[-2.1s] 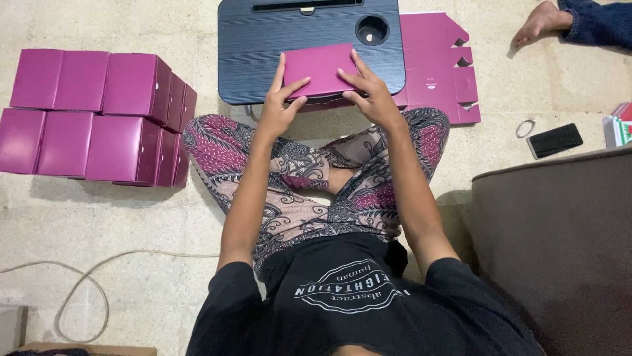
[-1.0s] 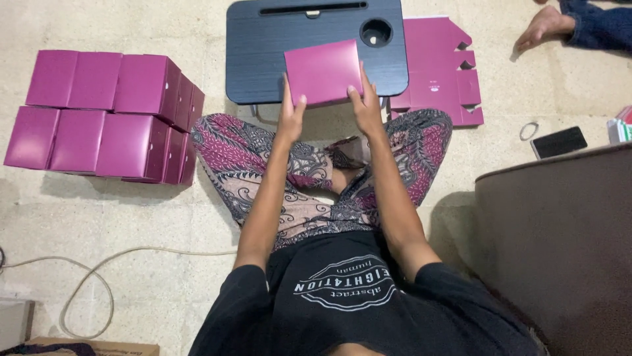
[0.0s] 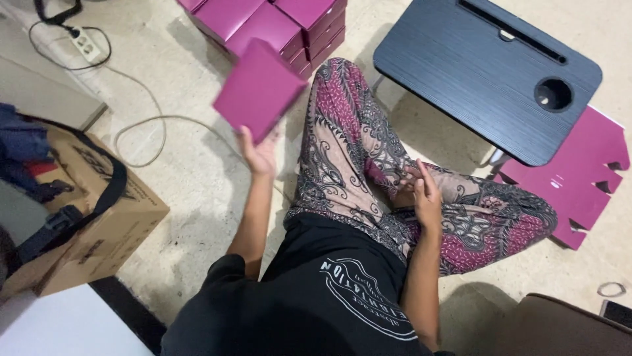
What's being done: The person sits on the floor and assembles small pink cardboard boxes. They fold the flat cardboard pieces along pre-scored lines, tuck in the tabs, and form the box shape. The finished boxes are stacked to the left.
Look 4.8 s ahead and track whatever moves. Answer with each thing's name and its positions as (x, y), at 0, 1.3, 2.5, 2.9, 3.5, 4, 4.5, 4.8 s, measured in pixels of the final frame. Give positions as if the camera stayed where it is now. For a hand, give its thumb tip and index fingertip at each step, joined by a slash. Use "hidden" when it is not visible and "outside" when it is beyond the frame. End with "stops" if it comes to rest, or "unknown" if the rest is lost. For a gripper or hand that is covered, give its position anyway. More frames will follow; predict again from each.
assembled pink cardboard box: (259, 91) (182, 42) (313, 75) hidden hidden hidden hidden hidden
flat pink and white cardboard box blank: (573, 176) (573, 176) (573, 176) (573, 176) (552, 167) (546, 156) (551, 161) (560, 159)
left hand: (238, 126)/(242, 116) (181, 63)/(180, 73) (376, 136)/(378, 142) (533, 206)/(551, 192) (521, 178)/(494, 151) (513, 165)/(503, 136) (518, 167)/(505, 141) (526, 168)/(513, 138)
right hand: (420, 179)/(419, 159) (421, 168)/(415, 172) (447, 213)/(442, 217) (623, 186)/(614, 190) (599, 206)/(616, 213) (583, 196)/(601, 210) (590, 201)/(598, 216) (596, 200)/(591, 210)

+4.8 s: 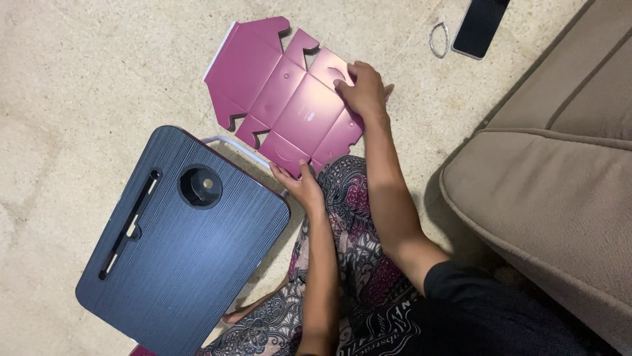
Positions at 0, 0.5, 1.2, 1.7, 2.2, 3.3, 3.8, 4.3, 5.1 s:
flat pink and white cardboard box blank: (289, 96) (280, 101) (266, 112) (275, 127) (282, 129) (270, 128) (259, 110) (136, 182) (178, 353)
left hand: (301, 160)/(268, 164) (302, 162)/(269, 166) (299, 166)/(267, 165) (365, 145)/(344, 107) (364, 133)/(353, 106) (301, 125)/(301, 116) (279, 117)/(279, 106) (134, 304)/(117, 301) (266, 343)/(251, 339)
right hand: (336, 82)/(347, 87) (332, 85)/(344, 58) (338, 75)/(339, 73) (364, 77)/(360, 75) (356, 97)/(364, 70) (351, 104)/(355, 79) (357, 113)/(366, 94) (362, 115)/(375, 84) (215, 312)/(189, 284)

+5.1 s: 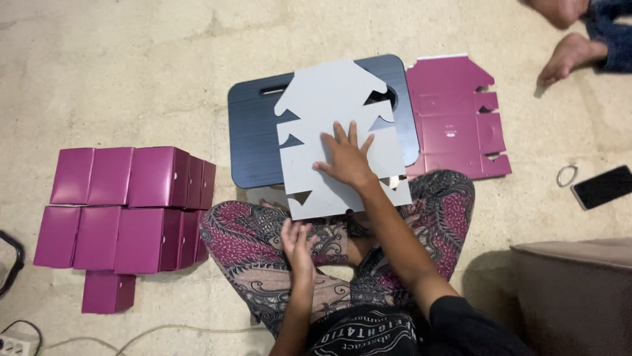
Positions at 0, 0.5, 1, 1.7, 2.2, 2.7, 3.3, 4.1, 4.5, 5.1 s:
flat pink and white cardboard box blank: (339, 138) (323, 145) (322, 139) (313, 150) (315, 150) (317, 150) (309, 140) (319, 137) (313, 145) (318, 148)
left hand: (303, 227)/(286, 220) (310, 83)/(302, 68) (312, 70)/(304, 63) (305, 147)/(307, 129) (323, 160)/(308, 112) (320, 161)/(304, 115) (283, 112)/(296, 103) (299, 169)/(307, 166) (316, 184)/(315, 151) (266, 147)/(271, 119)
right hand: (316, 167)/(321, 137) (293, 163)/(303, 132) (292, 154)/(304, 127) (320, 131)/(333, 145) (312, 133)/(311, 108) (323, 122)/(338, 97) (299, 171)/(311, 144) (293, 193)/(292, 173) (308, 140)/(307, 112) (355, 123)/(344, 104)

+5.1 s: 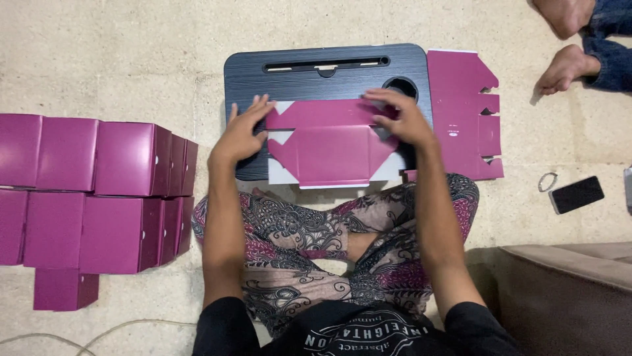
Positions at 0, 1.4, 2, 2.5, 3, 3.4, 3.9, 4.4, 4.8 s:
flat pink and white cardboard box blank: (329, 142) (318, 117) (318, 110) (325, 97) (325, 82) (326, 87) (329, 93) (327, 123) (329, 159)
left hand: (267, 136)/(276, 104) (270, 106)/(266, 83) (321, 176)/(329, 157) (325, 152)/(325, 146) (323, 135)/(323, 108) (320, 162)/(323, 152) (296, 154)/(291, 137) (300, 202)/(305, 207) (332, 244)/(350, 247)
right hand: (372, 119)/(365, 97) (385, 93)/(393, 80) (350, 161)/(356, 145) (341, 150)/(334, 139) (343, 138)/(337, 113) (319, 184)/(322, 148) (355, 176)/(378, 141) (346, 213)/(382, 183) (393, 167)/(403, 155)

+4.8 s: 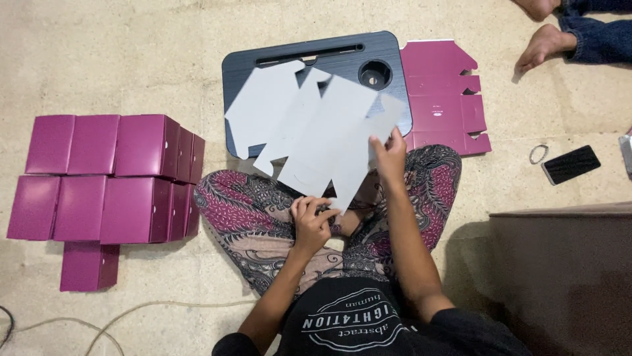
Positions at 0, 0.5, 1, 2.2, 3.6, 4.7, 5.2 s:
flat pink and white cardboard box blank: (314, 133) (298, 133) (294, 129) (296, 128) (289, 127) (291, 126) (291, 119)
left hand: (321, 211)/(338, 213) (322, 134)/(326, 120) (343, 89)/(342, 85) (305, 103)/(301, 62) (307, 119)/(307, 107) (279, 87)/(268, 69) (266, 121)/(273, 105)
right hand: (374, 138)/(382, 126) (347, 93)/(343, 81) (353, 90)/(354, 81) (340, 98)/(339, 75) (306, 106)/(316, 93) (273, 122)/(278, 113) (267, 117)/(276, 84)

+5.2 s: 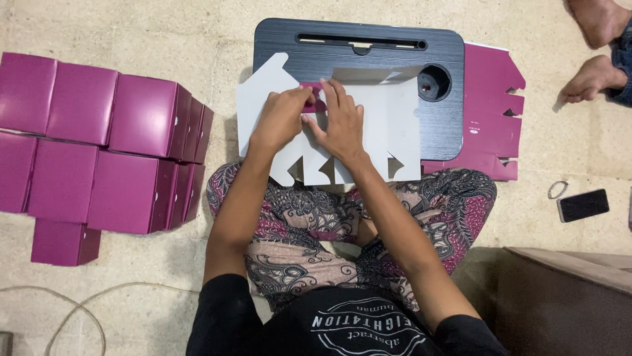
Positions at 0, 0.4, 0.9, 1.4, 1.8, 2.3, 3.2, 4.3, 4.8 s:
flat pink and white cardboard box blank: (331, 124) (335, 124) (345, 120) (348, 122) (349, 121) (352, 121) (352, 116) (357, 114) (355, 111)
left hand: (301, 119)/(312, 103) (303, 120)/(314, 102) (288, 111)/(263, 70) (277, 92)/(277, 78) (269, 110)/(282, 102) (297, 148)/(298, 121) (300, 147)/(297, 147) (319, 170)/(334, 150) (338, 142)/(324, 149)
right hand: (303, 116)/(322, 80) (302, 120)/(316, 92) (308, 125)/(302, 115) (303, 100)/(305, 96) (303, 110)/(292, 90) (305, 111)/(296, 95) (310, 162)/(316, 149) (357, 192)/(347, 148) (339, 164)/(347, 148)

